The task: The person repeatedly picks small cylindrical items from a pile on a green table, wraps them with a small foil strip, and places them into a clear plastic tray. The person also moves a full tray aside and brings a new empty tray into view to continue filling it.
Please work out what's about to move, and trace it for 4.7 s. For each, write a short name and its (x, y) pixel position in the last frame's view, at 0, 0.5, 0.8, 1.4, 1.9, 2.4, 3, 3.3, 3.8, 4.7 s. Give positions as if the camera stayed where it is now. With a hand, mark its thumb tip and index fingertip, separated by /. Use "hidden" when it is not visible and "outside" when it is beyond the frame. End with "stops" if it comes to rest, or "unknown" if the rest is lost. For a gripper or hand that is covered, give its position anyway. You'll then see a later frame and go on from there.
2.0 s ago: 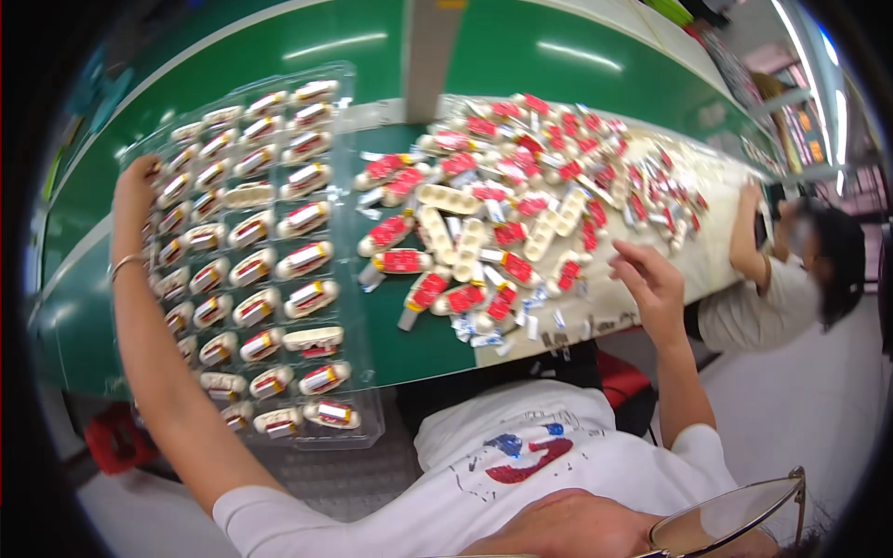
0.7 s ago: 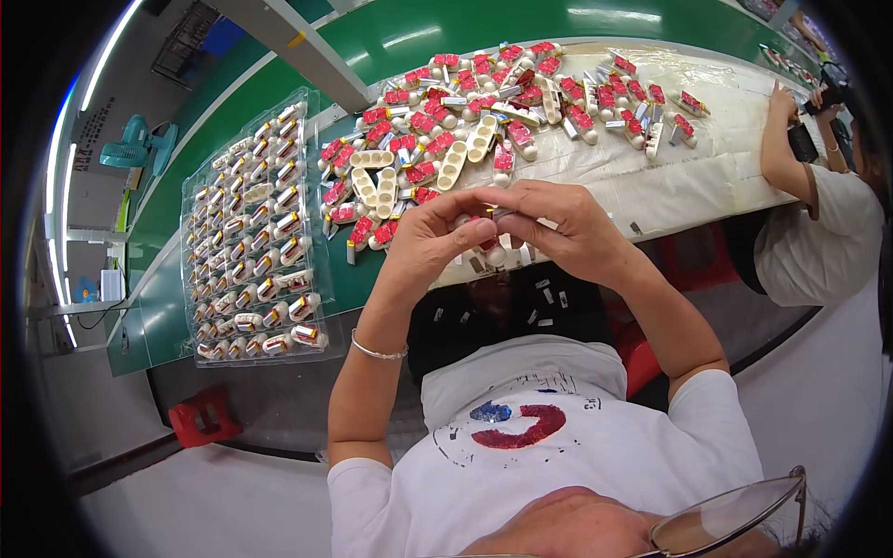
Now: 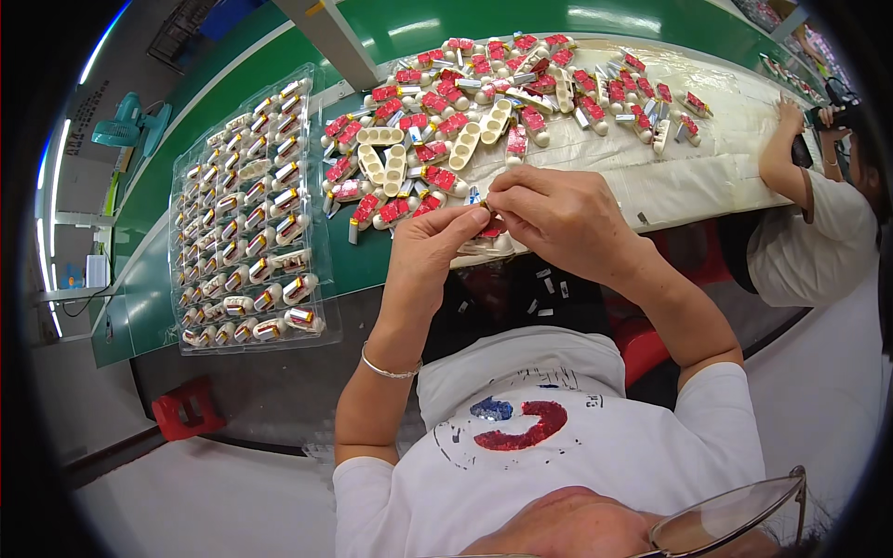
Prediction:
cream toy egg carton with red label: (493, 230) (492, 229) (494, 229) (493, 235) (492, 218) (473, 216) (473, 226) (475, 211) (475, 220) (461, 213)
left hand: (479, 212)/(488, 207) (482, 210)/(489, 204) (488, 213)/(490, 204) (476, 211)/(491, 204) (490, 237)/(478, 192) (481, 231)/(469, 195) (488, 234)/(479, 207) (471, 228)/(462, 202) (474, 240)/(467, 209) (465, 223)/(461, 198)
right hand: (507, 215)/(511, 207) (506, 212)/(521, 207) (508, 207)/(524, 206) (519, 222)/(506, 190) (516, 208)/(506, 180) (512, 221)/(490, 193) (512, 232)/(482, 207) (508, 236)/(496, 179) (497, 232)/(485, 195) (477, 206)/(468, 188)

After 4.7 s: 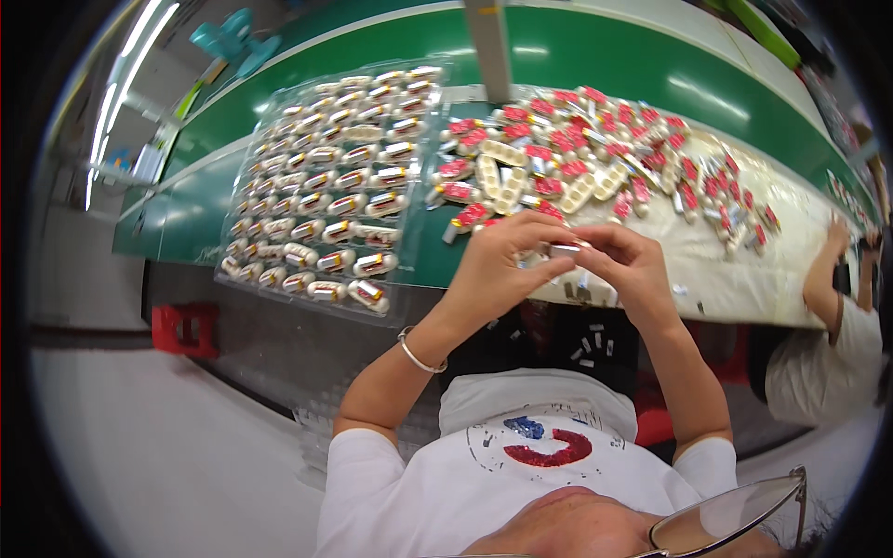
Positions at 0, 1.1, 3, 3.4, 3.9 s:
cream toy egg carton with red label: (622, 205) (622, 205) (552, 282) (557, 281) (557, 274)
left hand: (565, 264)/(569, 240) (300, 100)/(305, 94) (571, 254)/(578, 254) (573, 250)/(581, 250) (572, 244)/(578, 245)
right hand: (579, 252)/(573, 232) (601, 266)/(601, 251) (600, 260)/(602, 250) (598, 262)/(590, 251) (599, 260)/(601, 251)

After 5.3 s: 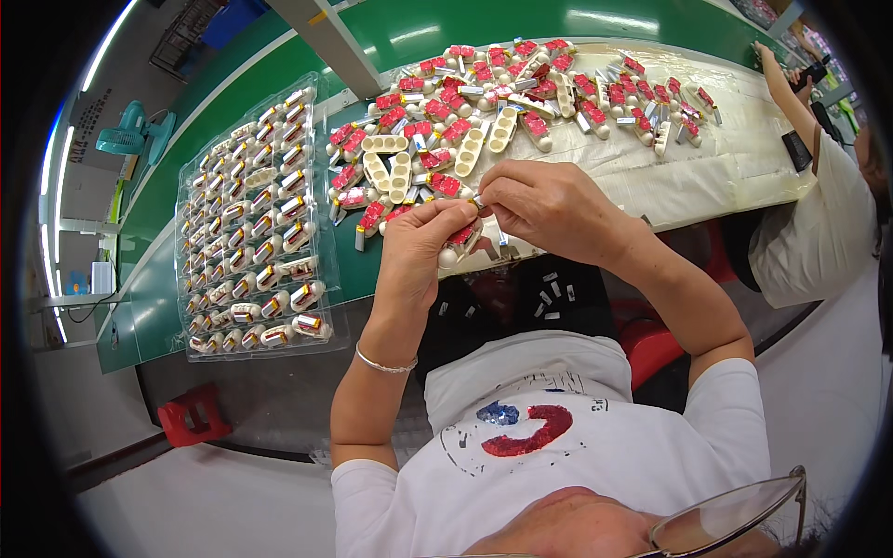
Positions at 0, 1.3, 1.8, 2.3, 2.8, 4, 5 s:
cream toy egg carton with red label: (460, 240) (461, 241) (463, 238) (460, 237) (455, 232) (472, 235) (452, 222)
left hand: (465, 207)/(473, 205) (465, 202)/(468, 196) (466, 198)/(469, 193) (464, 198)/(468, 190) (457, 190)/(463, 186) (466, 207)/(482, 202) (470, 233)/(454, 197)
right hand: (496, 213)/(500, 202) (488, 200)/(490, 193) (487, 204)/(490, 197) (480, 202)/(488, 189) (483, 191)/(484, 184) (495, 214)/(485, 186) (489, 222)/(468, 200)

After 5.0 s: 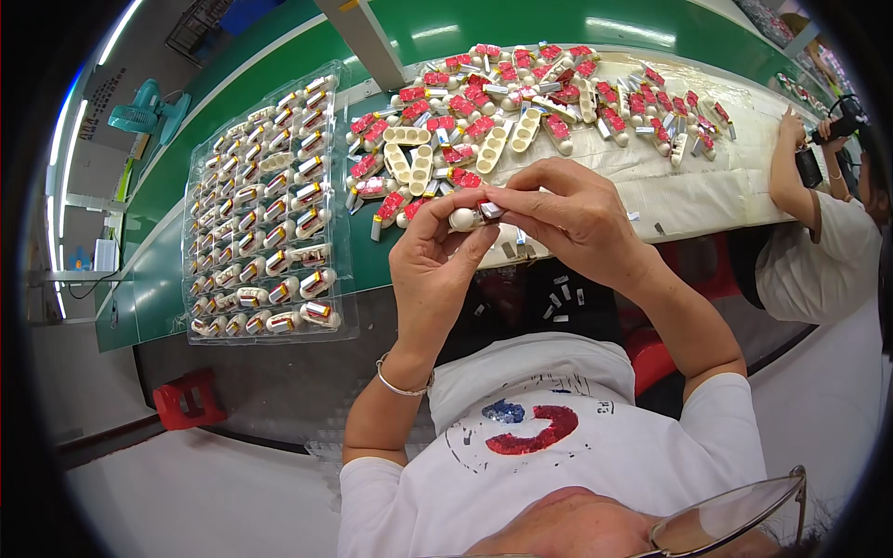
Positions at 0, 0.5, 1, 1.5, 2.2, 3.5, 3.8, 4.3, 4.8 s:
cream toy egg carton with red label: (526, 130) (526, 130) (526, 130) (526, 130) (526, 130) (526, 130) (526, 130) (520, 110) (496, 144)
left hand: (491, 228)/(478, 192) (497, 233)/(481, 197) (463, 235)/(444, 200) (473, 237)/(466, 207) (481, 242)/(476, 210) (190, 181)/(186, 162) (257, 136)/(261, 121) (500, 166)/(493, 118) (500, 163)/(501, 123)
right hand: (512, 218)/(493, 195) (511, 224)/(494, 201) (504, 241)/(486, 183) (498, 218)/(486, 200) (512, 209)/(495, 192) (539, 247)/(524, 229) (549, 156)/(534, 135) (540, 116)/(531, 110) (535, 151)/(517, 140)

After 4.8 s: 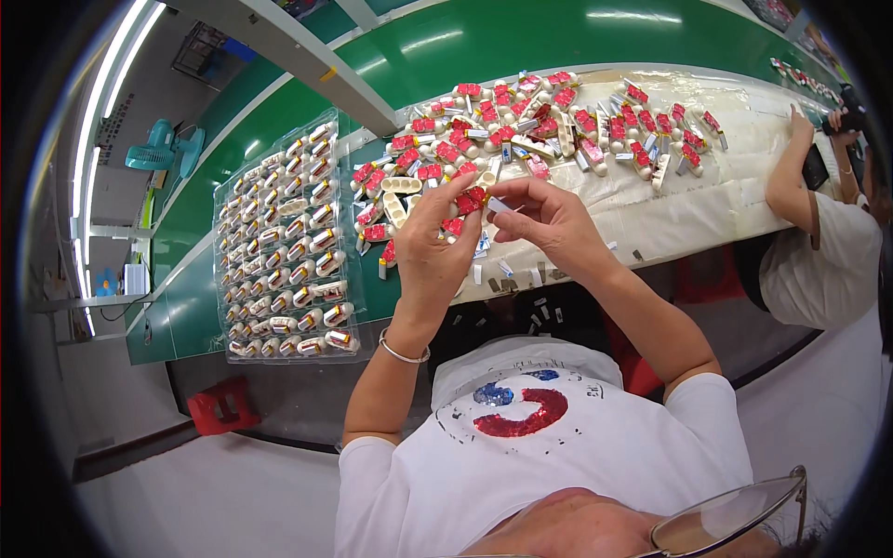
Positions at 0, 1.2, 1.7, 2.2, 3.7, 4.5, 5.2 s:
cream toy egg carton with red label: (472, 198) (473, 242) (475, 244) (472, 241) (463, 242) (460, 228) (444, 223)
left hand: (476, 217)/(472, 182) (460, 222)/(467, 219) (464, 225)/(471, 221) (463, 223)/(468, 220) (448, 222)/(457, 216) (452, 244)/(456, 195) (444, 236)/(439, 207)
right hand: (503, 207)/(491, 193) (488, 222)/(493, 219) (491, 222)/(491, 216) (488, 222)/(486, 215) (511, 191)/(508, 191) (479, 210)/(477, 183) (482, 231)/(456, 204)

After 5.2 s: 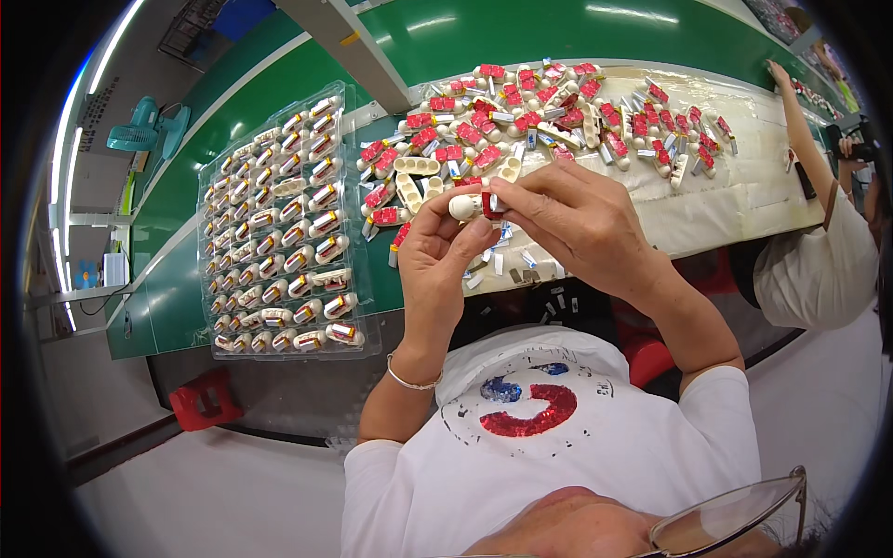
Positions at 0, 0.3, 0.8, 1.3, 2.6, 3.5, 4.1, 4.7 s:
cream toy egg carton with red label: (479, 206) (477, 207) (475, 212) (475, 196) (426, 211) (200, 188) (211, 177) (193, 193)
left hand: (480, 221)/(473, 189) (487, 224)/(477, 189) (487, 230)/(468, 191) (448, 201)/(453, 174) (419, 226)/(398, 187) (204, 191)/(198, 186) (211, 175)/(201, 165) (376, 211)/(358, 164)
right hand: (524, 218)/(503, 187) (527, 219)/(500, 190) (524, 231)/(502, 197) (514, 219)/(504, 181) (464, 233)/(452, 168) (513, 267)/(497, 240) (516, 269)/(501, 243) (510, 252)/(493, 233)

